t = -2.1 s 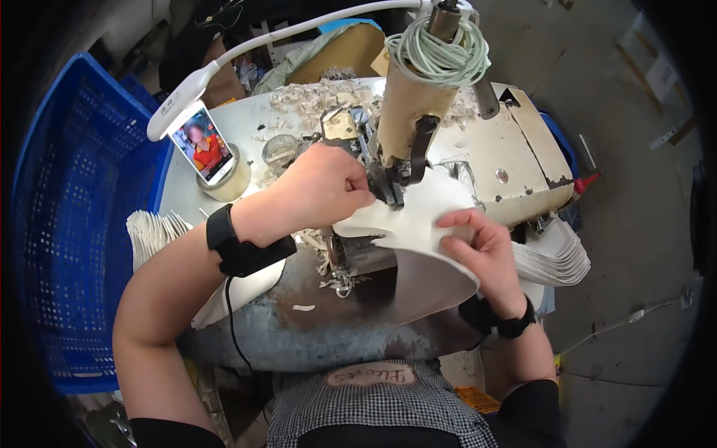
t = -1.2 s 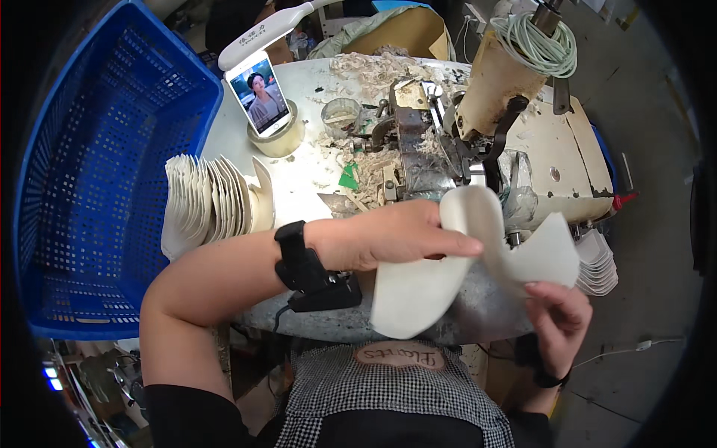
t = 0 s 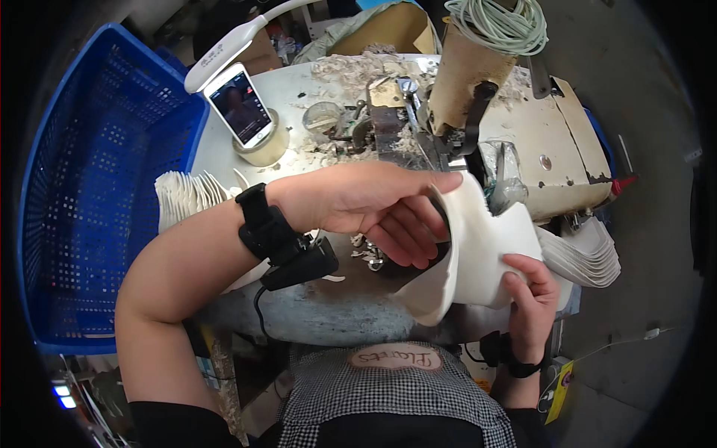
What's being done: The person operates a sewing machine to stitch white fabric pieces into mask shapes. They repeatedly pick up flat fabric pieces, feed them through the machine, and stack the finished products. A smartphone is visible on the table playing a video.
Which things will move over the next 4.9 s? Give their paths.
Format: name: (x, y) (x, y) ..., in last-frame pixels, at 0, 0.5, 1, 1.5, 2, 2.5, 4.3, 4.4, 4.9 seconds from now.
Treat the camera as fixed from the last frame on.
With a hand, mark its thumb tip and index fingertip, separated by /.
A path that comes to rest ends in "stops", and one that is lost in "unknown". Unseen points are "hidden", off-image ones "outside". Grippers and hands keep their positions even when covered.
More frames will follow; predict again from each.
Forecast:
white fabric piece: (470, 249) (445, 255) (415, 260) (383, 236) (383, 223) (410, 227) (525, 187) (532, 191) (470, 279)
left hand: (453, 187)/(437, 230) (421, 220)/(418, 204) (406, 202)/(404, 191) (394, 171)/(385, 161) (400, 155)/(398, 140) (417, 162)/(415, 155) (436, 220)/(412, 227) (448, 234)/(425, 239) (406, 209)/(386, 225)
right hand: (507, 278)/(506, 258) (476, 310)/(477, 291) (416, 372)/(416, 300) (364, 373)/(365, 268) (364, 356)/(374, 244) (408, 345)/(425, 248) (562, 235)/(565, 215) (573, 248)/(578, 229) (467, 345)/(481, 333)

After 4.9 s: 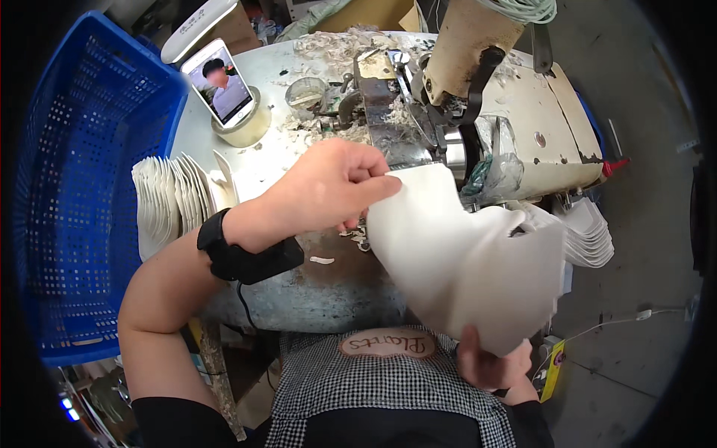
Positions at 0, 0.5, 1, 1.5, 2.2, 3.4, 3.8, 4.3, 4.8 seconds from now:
white fabric piece: (470, 258) (446, 241) (512, 232) (623, 249) (632, 267) (544, 263) (525, 245) (529, 249) (534, 256)
left hand: (399, 185)/(379, 203) (378, 167)/(357, 179) (422, 208)/(394, 205) (546, 372)/(598, 275) (512, 322)/(533, 276) (460, 285)/(463, 267) (565, 256)/(578, 226) (557, 243)/(564, 220) (520, 273)/(532, 250)
right hand: (468, 327)/(483, 315) (434, 312)/(458, 298) (531, 274)/(548, 265) (601, 295)/(600, 274) (614, 329)/(616, 296) (556, 266)/(554, 259) (542, 281)/(533, 290) (574, 264)/(584, 260) (530, 255)/(547, 240)

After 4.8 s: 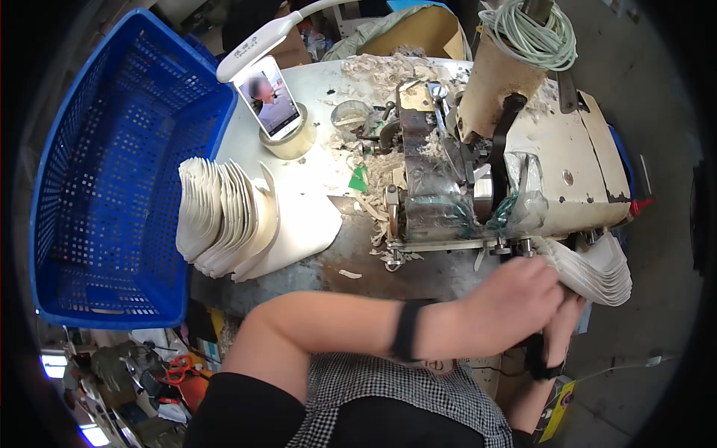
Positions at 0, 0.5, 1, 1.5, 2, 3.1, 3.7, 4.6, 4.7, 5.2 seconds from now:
white fabric piece: (300, 226) (298, 221) (321, 251) (389, 307) (403, 278) (478, 264) (386, 239) (467, 222) (472, 219) (495, 208)
left hand: (532, 308)/(546, 287) (290, 249)/(281, 215) (284, 311)/(280, 309) (308, 259)/(315, 217) (418, 206)/(413, 213) (450, 235)/(442, 221) (398, 186)/(397, 175) (436, 175)/(425, 166) (434, 179)/(424, 171) (438, 187)/(419, 190)
right hand: (551, 289)/(569, 275) (442, 308)/(448, 290) (381, 343)/(370, 295) (461, 296)/(447, 291) (466, 278)/(466, 250) (530, 236)/(528, 220) (425, 299)/(432, 250) (487, 244)/(487, 228) (494, 241)/(494, 223) (529, 210)/(520, 194)

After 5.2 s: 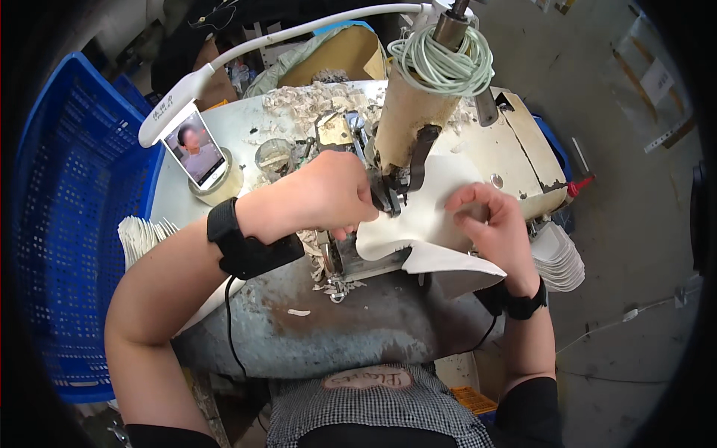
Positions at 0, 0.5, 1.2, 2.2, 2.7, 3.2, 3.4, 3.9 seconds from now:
white fabric piece: (431, 224) (463, 239) (395, 290) (406, 270) (374, 288) (339, 250) (335, 247) (387, 263)
left hand: (372, 215)/(354, 220) (411, 235)/(370, 253) (403, 248)/(376, 287) (376, 274)/(361, 250) (355, 236)/(350, 224) (338, 190)/(335, 178) (345, 186)/(341, 175) (381, 204)/(367, 194)
right hand: (466, 221)/(454, 208) (515, 222)/(508, 213) (448, 324)/(445, 303) (449, 308)/(448, 293) (389, 404)/(375, 327) (312, 391)/(318, 277) (308, 387)/(312, 271) (363, 374)/(427, 285)

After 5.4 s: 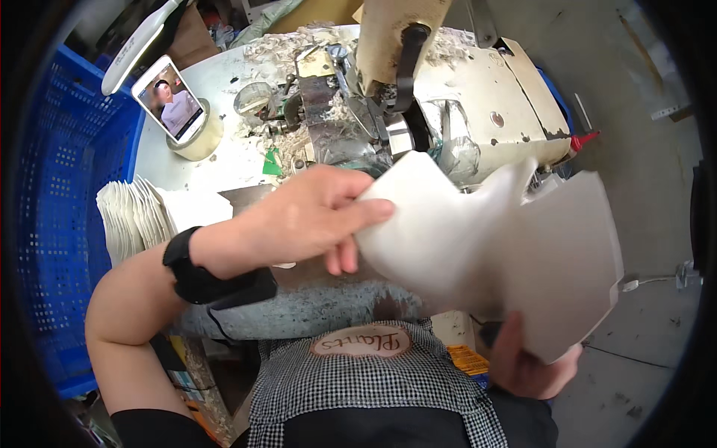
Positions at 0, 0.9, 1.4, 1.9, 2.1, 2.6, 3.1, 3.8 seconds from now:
white fabric piece: (493, 246) (444, 225) (462, 336) (410, 281) (402, 278) (387, 264) (405, 292) (385, 310)
left hand: (399, 208)/(383, 229) (353, 145)/(330, 164) (306, 139)/(431, 206) (340, 261)/(365, 234) (339, 249)/(356, 229) (319, 195)/(360, 215) (295, 177)/(366, 209) (330, 212)/(364, 230)
right hand: (509, 307)/(525, 287) (457, 271)/(485, 256) (408, 378)/(382, 378) (376, 356)/(366, 335) (370, 355)/(354, 336) (399, 367)/(376, 345) (451, 298)/(425, 260) (464, 292)/(428, 260)

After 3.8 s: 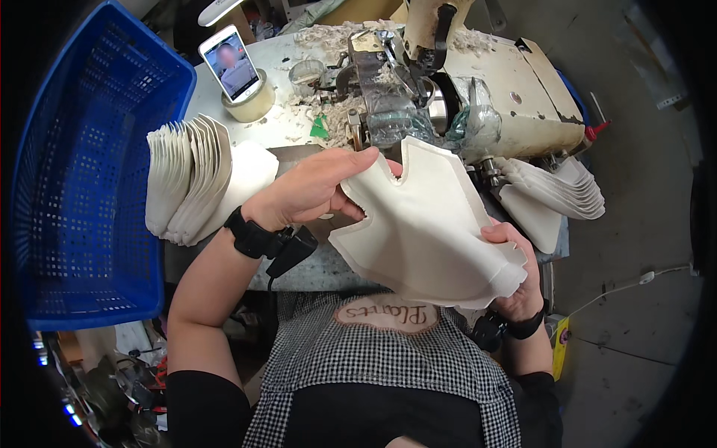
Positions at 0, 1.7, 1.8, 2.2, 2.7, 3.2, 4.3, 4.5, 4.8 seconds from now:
white fabric piece: (420, 230) hidden hidden (535, 206) stops
white fabric piece: (249, 174) (249, 174) (249, 174) (249, 174) (249, 174) (248, 169) (366, 218) (375, 223) (379, 197)
left hand: (375, 146)/(401, 173) (337, 232)/(352, 215) (332, 236)/(348, 217) (287, 229)/(293, 209) (195, 208)/(190, 187) (223, 217)/(227, 195) (264, 179)/(262, 180) (366, 149)/(372, 139) (384, 120)/(380, 129)
right hand: (491, 233)/(457, 209) (460, 119)/(452, 98) (455, 116)/(447, 96) (541, 39)/(544, 15) outside outside (427, 207)/(414, 199) (437, 209)/(422, 204) (434, 184)/(426, 162)

